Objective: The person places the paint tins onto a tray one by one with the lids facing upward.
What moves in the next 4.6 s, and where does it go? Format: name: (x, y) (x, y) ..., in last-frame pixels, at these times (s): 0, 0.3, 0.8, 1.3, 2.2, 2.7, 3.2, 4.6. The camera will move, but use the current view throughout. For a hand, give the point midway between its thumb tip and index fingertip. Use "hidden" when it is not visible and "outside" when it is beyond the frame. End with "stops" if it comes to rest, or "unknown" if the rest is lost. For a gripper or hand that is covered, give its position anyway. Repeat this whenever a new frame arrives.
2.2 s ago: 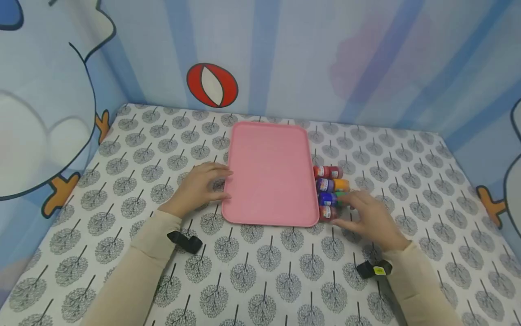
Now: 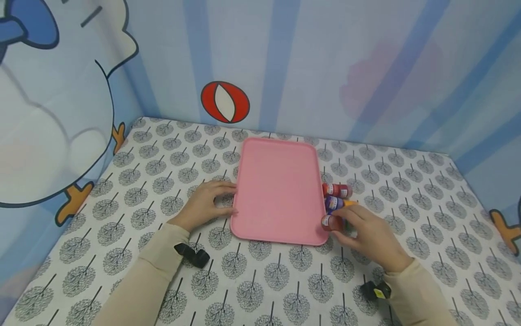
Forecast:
brown paint tin: (331, 223) (324, 222) (312, 223) (300, 223) (292, 226) stops
right hand: (326, 219) (320, 218) (307, 219) (296, 219) (287, 220) (288, 220) (297, 216) (326, 211)

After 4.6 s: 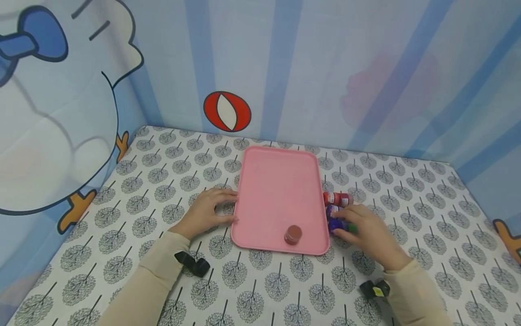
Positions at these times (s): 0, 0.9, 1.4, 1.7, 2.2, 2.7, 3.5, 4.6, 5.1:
blue paint tin: (336, 225) (338, 227) (338, 228) (338, 228) (337, 226) (335, 222) (322, 220) (306, 219) (297, 218)
right hand: (327, 219) (334, 223) (334, 223) (334, 222) (333, 220) (329, 216) (317, 213) (302, 213) (295, 213)

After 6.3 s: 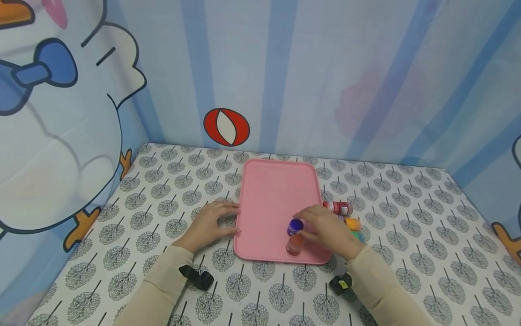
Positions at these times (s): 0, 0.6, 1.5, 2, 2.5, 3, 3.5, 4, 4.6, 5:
right hand: (292, 220) (304, 216) (320, 214) (326, 213) (331, 216) (333, 217) (332, 218) (331, 218) (329, 216) (327, 214)

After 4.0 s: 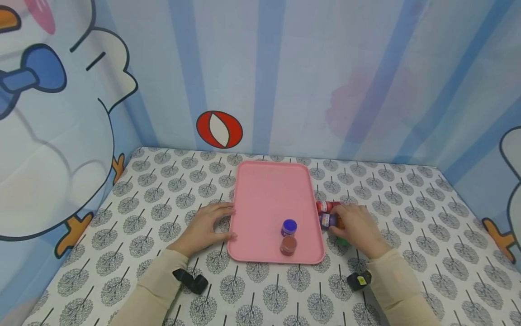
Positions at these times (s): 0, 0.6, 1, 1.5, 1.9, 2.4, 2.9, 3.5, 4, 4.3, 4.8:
purple paint tin: (329, 220) (328, 219) (327, 217) (321, 216) (314, 215) (303, 216) (298, 215) (292, 214) stops
right hand: (324, 217) (322, 215) (320, 213) (314, 210) (308, 210) (299, 211) (294, 210) (289, 209) stops

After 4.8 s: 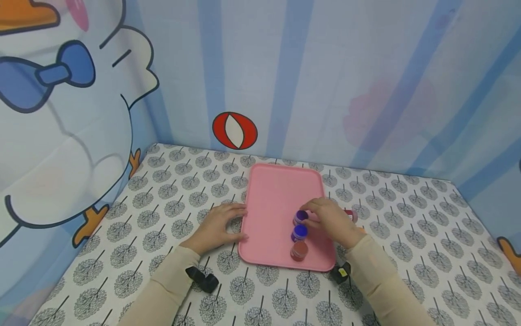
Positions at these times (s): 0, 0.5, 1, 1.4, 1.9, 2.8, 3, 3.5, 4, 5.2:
right hand: (298, 212) (304, 208) (313, 208) (319, 212) (328, 218) (342, 226) (345, 228) (350, 235) (354, 240) (353, 242)

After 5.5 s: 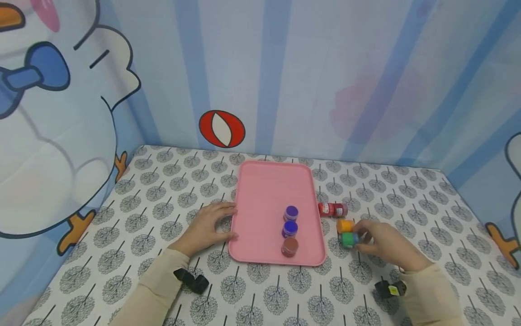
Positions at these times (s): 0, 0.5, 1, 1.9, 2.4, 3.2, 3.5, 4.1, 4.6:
green paint tin: (349, 239) (348, 239) (344, 237) (328, 241) (317, 247) stops
right hand: (345, 235) (342, 232) (338, 230) (323, 235) (312, 240) (307, 242) (307, 242) (311, 237) (318, 232)

